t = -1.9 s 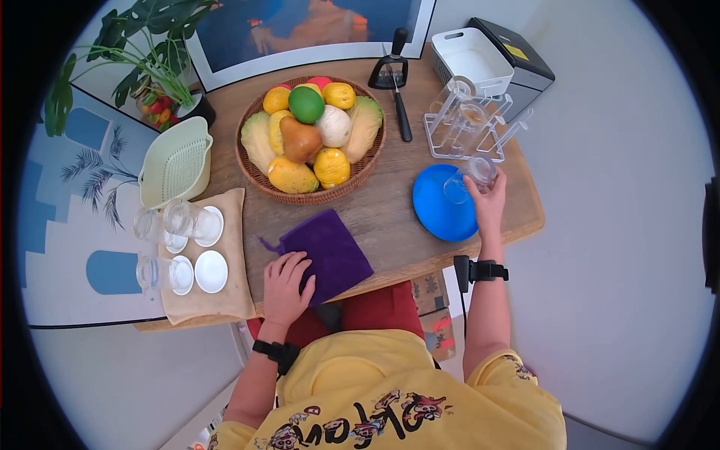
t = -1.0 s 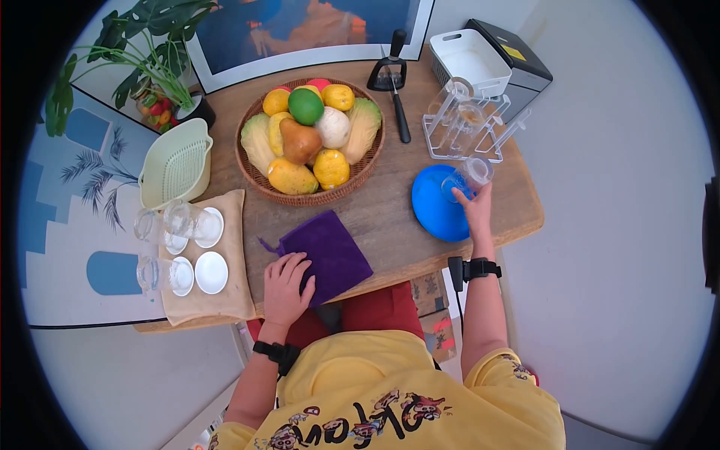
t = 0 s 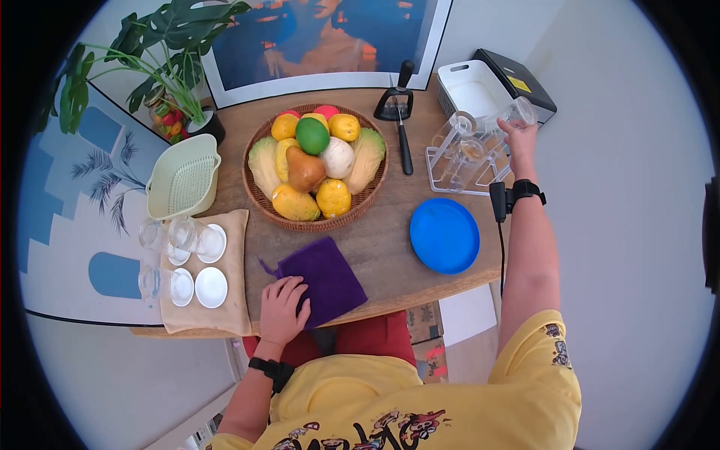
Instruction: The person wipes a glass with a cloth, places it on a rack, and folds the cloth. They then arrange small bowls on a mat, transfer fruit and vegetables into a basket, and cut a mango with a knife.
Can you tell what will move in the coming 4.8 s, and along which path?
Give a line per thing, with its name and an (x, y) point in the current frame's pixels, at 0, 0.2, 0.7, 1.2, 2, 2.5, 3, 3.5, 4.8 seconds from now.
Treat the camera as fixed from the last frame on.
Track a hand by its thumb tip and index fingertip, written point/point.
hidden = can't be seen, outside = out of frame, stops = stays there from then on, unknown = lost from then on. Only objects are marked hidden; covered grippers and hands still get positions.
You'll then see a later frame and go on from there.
clear drinking glass: (509, 118) (501, 122) (481, 135) stops
clear drinking glass: (192, 236) (192, 236) (192, 236) (192, 236) (187, 235) (309, 148) (542, 128) (512, 133) (496, 137)
right hand: (497, 119)/(520, 119) (488, 126)/(508, 125) (475, 141)/(488, 131) (479, 97)/(478, 76) (187, 252)/(187, 211) (301, 171)/(333, 113) (548, 116)/(568, 122) (508, 126)/(532, 125) (513, 114)/(527, 99)

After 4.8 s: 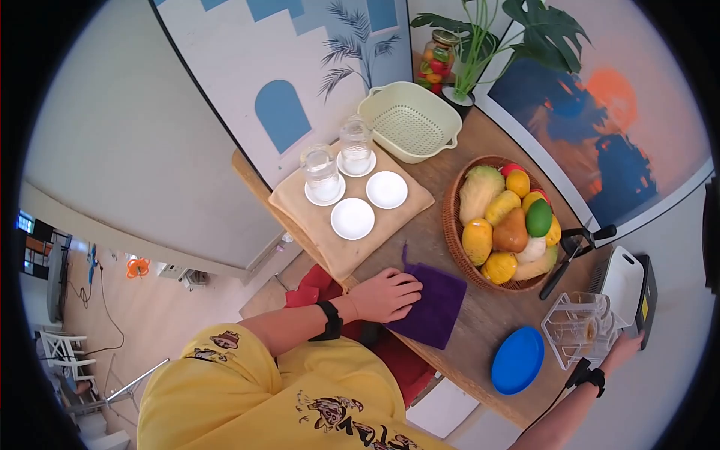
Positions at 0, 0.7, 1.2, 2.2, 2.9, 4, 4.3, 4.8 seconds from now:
clear drinking glass: (321, 172) (319, 169) (322, 169) (610, 356) (588, 340) (584, 346) stops
clear drinking glass: (356, 144) (356, 144) (356, 144) (356, 144) (356, 144) (355, 138) (357, 138) (572, 298)
right hand: (625, 328)/(640, 327) (306, 189)/(342, 145) (314, 189)/(347, 152) (618, 350)/(628, 362) (589, 342)/(603, 347) (339, 144)/(375, 114) (344, 143)/(380, 120) (557, 303)/(597, 294)

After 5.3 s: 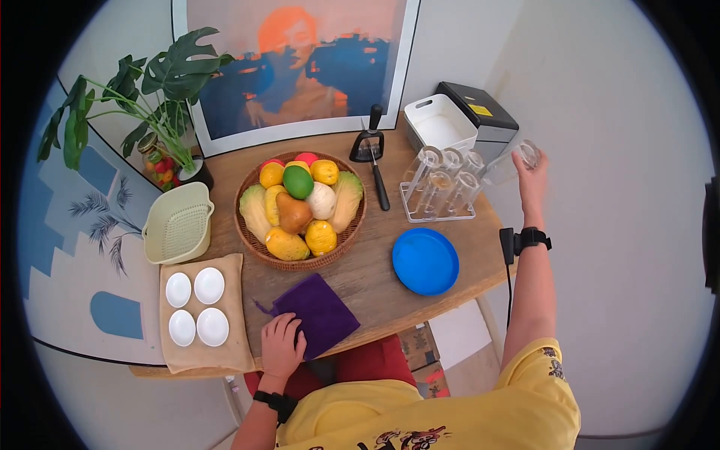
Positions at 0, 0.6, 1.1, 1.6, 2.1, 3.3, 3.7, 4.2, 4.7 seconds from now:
clear drinking glass: (512, 163) (486, 181) stops
large black-handled knife: (376, 169) (376, 169) (376, 169) (376, 169) (376, 169) (373, 160) (376, 159) (381, 176) (466, 256)
right hand: (514, 151)/(537, 149) (482, 182)/(500, 175) (491, 191)/(509, 180) (326, 325)/(313, 306) (321, 325)/(317, 305) (378, 193)/(387, 180) (377, 180)/(388, 174) (388, 201)/(392, 203) (473, 287)/(452, 294)

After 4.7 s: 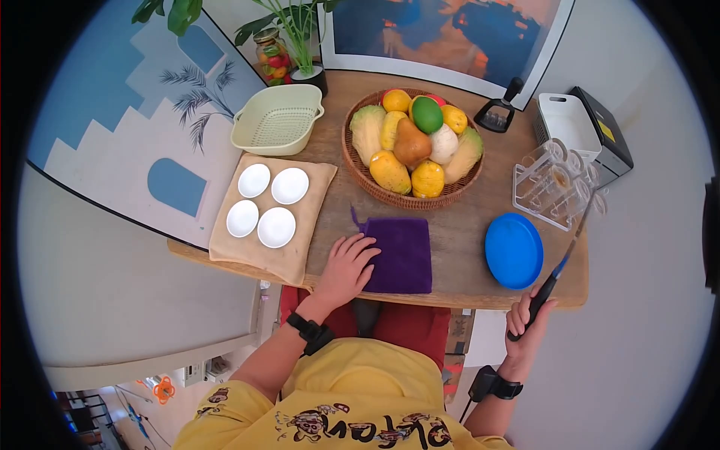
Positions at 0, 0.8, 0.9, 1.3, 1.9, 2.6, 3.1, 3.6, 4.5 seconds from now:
large black-handled knife: (565, 261) (586, 269) (586, 267) (584, 258) (586, 261) (471, 244) (379, 249) (356, 271) (359, 260)
yellow mango: (396, 101) (396, 101) (396, 101) (398, 98) (381, 69) (352, 249) (354, 267) (364, 268) (373, 264)
left hand: (371, 268)/(377, 251) (389, 101)/(377, 80) (399, 98)/(386, 78) (404, 104)/(393, 90) (374, 71)/(370, 68) (338, 261)/(344, 214) (358, 297)/(343, 232) (371, 309)/(358, 239) (355, 281)/(359, 232)
right hand: (556, 296)/(533, 294) (554, 319)/(532, 321) (551, 319)/(532, 323) (553, 309)/(535, 312) (551, 309)/(534, 310) (466, 295)/(459, 292) (418, 317)/(434, 302) (409, 320)/(424, 299) (412, 315)/(427, 294)

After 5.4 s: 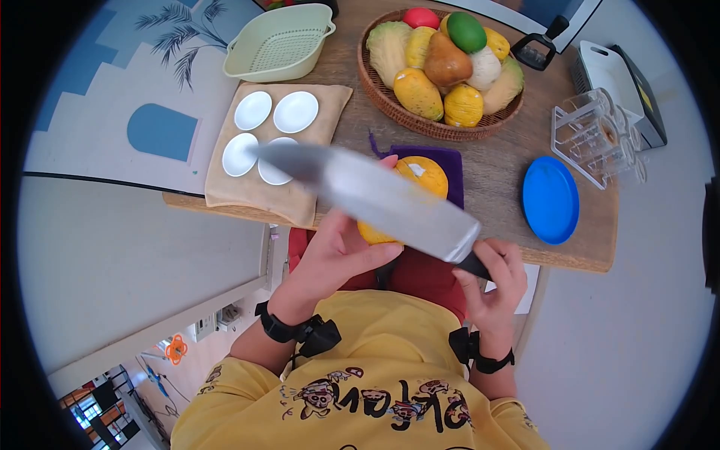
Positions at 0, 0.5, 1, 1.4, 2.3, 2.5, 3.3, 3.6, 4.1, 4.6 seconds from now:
large black-handled knife: (388, 205) (388, 204) (372, 229) (369, 234) (400, 186) (371, 219) (385, 215) (374, 225) (399, 190) (369, 233)
yellow mango: (403, 200) (395, 206) (398, 200) (396, 198) (389, 207) (405, 196) (396, 209) (399, 201) (393, 207) (405, 196)

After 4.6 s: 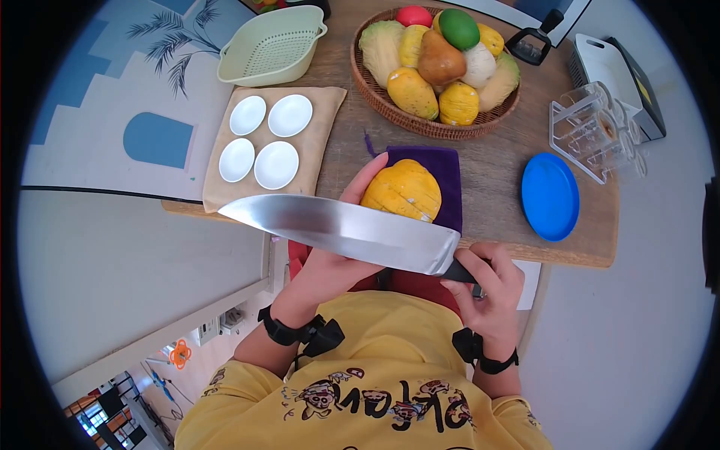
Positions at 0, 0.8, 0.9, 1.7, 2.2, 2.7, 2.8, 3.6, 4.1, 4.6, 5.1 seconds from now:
large black-handled knife: (366, 236) (388, 205) (392, 192) (382, 216) (361, 229) (377, 194) (370, 210) (361, 214) (370, 213) (371, 207) (349, 234)
yellow mango: (399, 199) (394, 201) (392, 206) (400, 204) (383, 205) (383, 227) (383, 219) (381, 212) (395, 219) (389, 219) (390, 210)
left hand: (398, 248)/(376, 155) (394, 248)/(380, 165) (396, 250)/(386, 174) (383, 243)/(365, 168) (372, 215)/(370, 161) (384, 247)/(375, 170) (389, 253)/(376, 167) (392, 258)/(379, 191) (402, 270)/(373, 162) (389, 266)/(379, 168) (390, 257)/(379, 170)
right hand: (445, 277)/(461, 252) (450, 267)/(469, 243) (453, 264)/(473, 240) (451, 273)/(470, 247) (441, 279)/(457, 251) (439, 274)/(457, 246) (437, 279)/(455, 251) (436, 275)/(455, 249) (443, 276)/(463, 250) (443, 275)/(462, 248) (436, 281)/(454, 253)

